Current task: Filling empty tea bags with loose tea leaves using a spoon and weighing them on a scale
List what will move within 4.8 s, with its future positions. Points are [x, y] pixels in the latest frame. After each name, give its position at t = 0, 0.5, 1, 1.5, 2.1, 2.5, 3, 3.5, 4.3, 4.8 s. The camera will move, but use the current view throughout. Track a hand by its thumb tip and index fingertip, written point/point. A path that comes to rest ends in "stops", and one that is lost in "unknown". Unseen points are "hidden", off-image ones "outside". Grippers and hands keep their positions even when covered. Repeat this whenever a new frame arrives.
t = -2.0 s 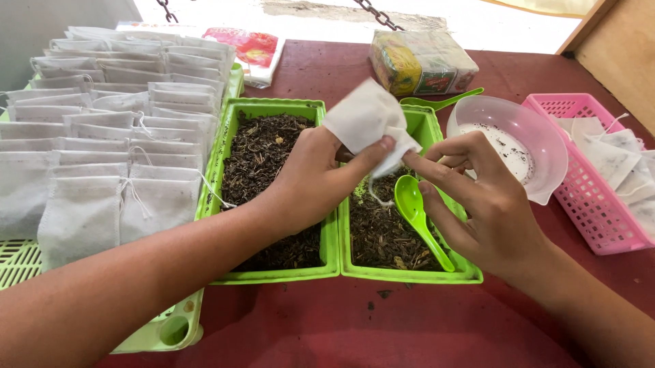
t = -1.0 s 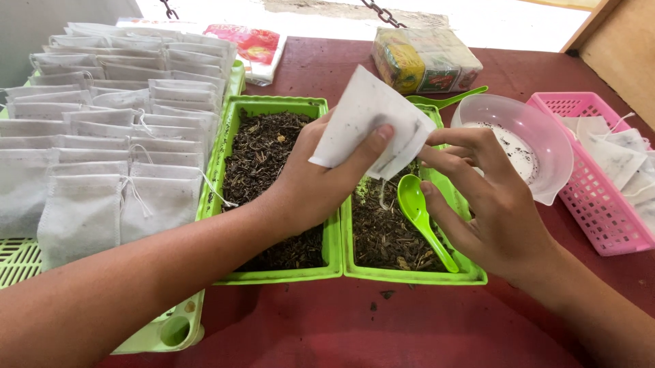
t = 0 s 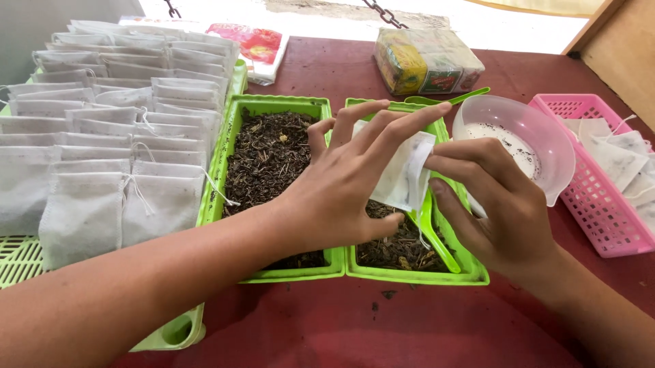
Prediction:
white drawstring tea bag: [397, 166] [408, 157] [411, 177] [405, 186] [403, 184] [401, 181] [401, 181] [405, 188] [413, 198] [409, 184]
left hand: [397, 219]/[436, 113] [343, 170]/[413, 107] [405, 207]/[452, 122] [387, 204]/[440, 136] [393, 200]/[429, 140] [388, 192]/[422, 142] [388, 194]/[419, 146] [394, 173]/[421, 153] [413, 170]/[434, 161] [394, 167]/[418, 150]
right hand: [437, 181]/[427, 163] [438, 180]/[452, 171] [433, 195]/[436, 184] [427, 203]/[420, 197] [425, 192]/[415, 181] [425, 224]/[425, 217] [429, 245]/[416, 237] [434, 202]/[408, 186] [419, 204]/[428, 212] [427, 202]/[423, 204]

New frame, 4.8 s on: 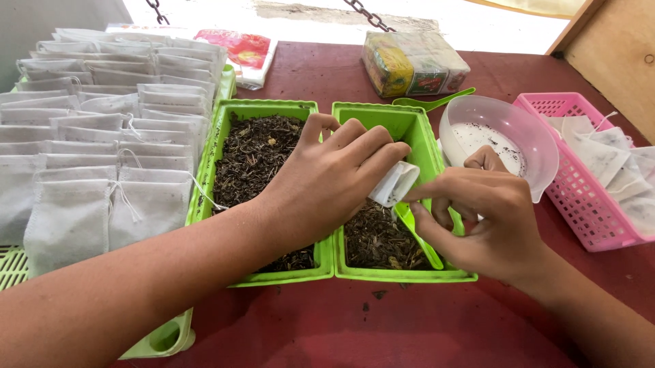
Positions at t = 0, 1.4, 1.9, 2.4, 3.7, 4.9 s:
white drawstring tea bag: [393, 184] [384, 183] [402, 157] [381, 186] [376, 166] [374, 173]
green plastic spoon: [414, 227] [414, 227] [414, 227] [414, 227] [422, 244] [434, 185]
left hand: [379, 168]/[401, 151] [351, 175]/[392, 128] [341, 170]/[410, 118] [360, 190]/[397, 135] [357, 183]/[382, 133] [381, 191]/[388, 134]
right hand: [412, 202]/[407, 204] [411, 199]/[398, 195] [447, 184]/[433, 189] [413, 210]/[389, 210] [406, 230]/[412, 248] [404, 190]/[403, 175]

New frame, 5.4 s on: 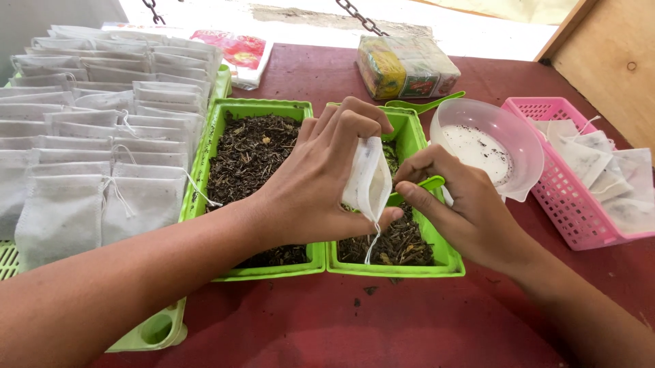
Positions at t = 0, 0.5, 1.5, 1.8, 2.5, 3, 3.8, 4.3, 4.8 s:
white drawstring tea bag: [367, 178] [371, 173] [362, 157] [362, 156] [370, 183] [366, 182] [358, 163] [354, 157] [348, 148]
green plastic spoon: [422, 187] [394, 210] [433, 181] [417, 195] [417, 191] [414, 196] [413, 195] [414, 192] [420, 178]
left hand: [400, 217]/[374, 144] [365, 201]/[382, 146] [362, 179]/[372, 131] [362, 177]/[372, 129] [401, 212]/[381, 161] [404, 222]/[378, 158] [379, 181]/[358, 150] [373, 174]/[353, 148] [373, 162]/[349, 135]
right hand: [401, 187]/[403, 180] [404, 183]/[402, 200] [456, 138]/[453, 139] [441, 148]/[435, 146] [437, 148]/[433, 144] [438, 150]/[432, 145] [439, 148]/[434, 145] [444, 143]/[437, 141] [456, 130]/[450, 129]

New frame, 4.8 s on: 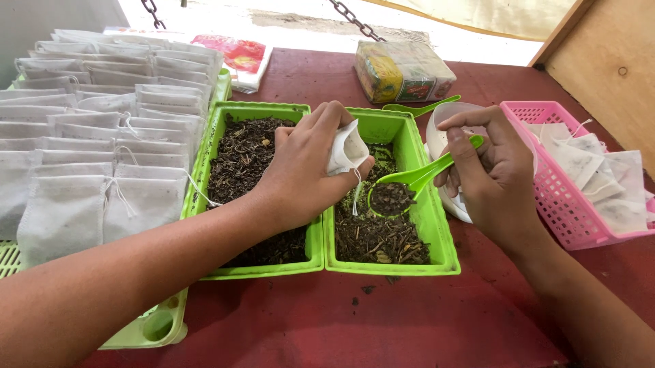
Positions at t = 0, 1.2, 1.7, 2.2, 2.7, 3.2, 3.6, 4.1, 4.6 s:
white drawstring tea bag: [348, 149] [356, 174] [364, 177] [349, 147] [333, 168] [369, 161] [385, 156] [420, 154] [421, 141]
green plastic spoon: [418, 178] [417, 164] [390, 169] [423, 142] [381, 182] [381, 197] stops
left hand: [371, 163]/[348, 137] [372, 208]/[367, 156] [377, 203]/[377, 158] [373, 151]/[371, 137] [337, 140]/[361, 158] [374, 150]/[382, 113] [383, 159]/[386, 100] [384, 181]/[384, 160] [378, 161]/[381, 154]
right hand: [452, 132]/[446, 131] [440, 152]/[455, 136] [406, 198]/[427, 196] [437, 167]/[470, 198] [402, 192]/[414, 185] [422, 182]/[405, 144] [400, 179]/[424, 191] [402, 180]/[405, 190] [407, 192]/[409, 178]

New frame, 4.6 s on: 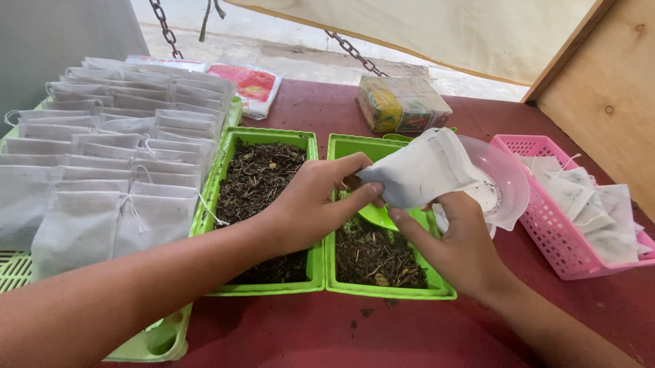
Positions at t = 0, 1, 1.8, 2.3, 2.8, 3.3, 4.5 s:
white drawstring tea bag: [420, 171] [393, 162] [402, 178] [390, 193] [385, 200] [391, 184] [394, 187]
left hand: [380, 188]/[382, 182] [381, 195]/[378, 191] [381, 196]/[378, 206] [384, 202]/[382, 192] [380, 199]/[388, 194] [387, 200]/[386, 192] [387, 200]/[385, 200]
right hand: [406, 218]/[409, 205] [405, 204]/[405, 205] [414, 202]/[414, 210] [398, 205]/[406, 201] [397, 209]/[398, 200] [398, 198]/[390, 192] [401, 199]/[393, 194]

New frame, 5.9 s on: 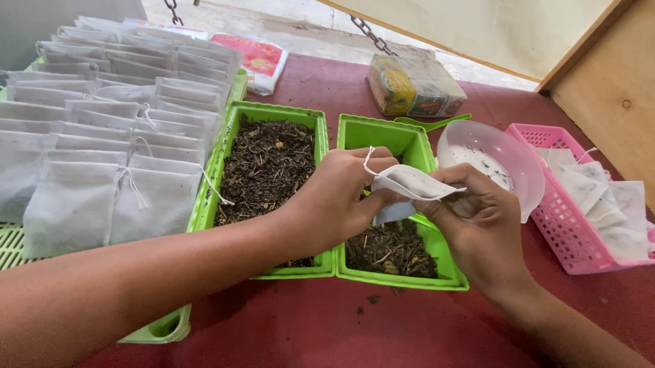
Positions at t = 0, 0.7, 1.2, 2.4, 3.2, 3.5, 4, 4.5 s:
white drawstring tea bag: [407, 190] [407, 169] [407, 174] [407, 170] [407, 175] [408, 170] [415, 177] [417, 183]
left hand: [400, 189]/[394, 195] [400, 175]/[404, 166] [404, 186]/[401, 178] [394, 180]/[404, 146] [398, 195]/[400, 171] [401, 201]/[399, 173] [407, 204]/[407, 183] [405, 213]/[393, 193]
right hand: [414, 198]/[426, 185] [415, 184]/[431, 171] [415, 195]/[430, 182] [419, 188]/[431, 174] [411, 198]/[435, 172] [413, 197]/[438, 169] [414, 198]/[442, 167] [413, 202]/[426, 169]

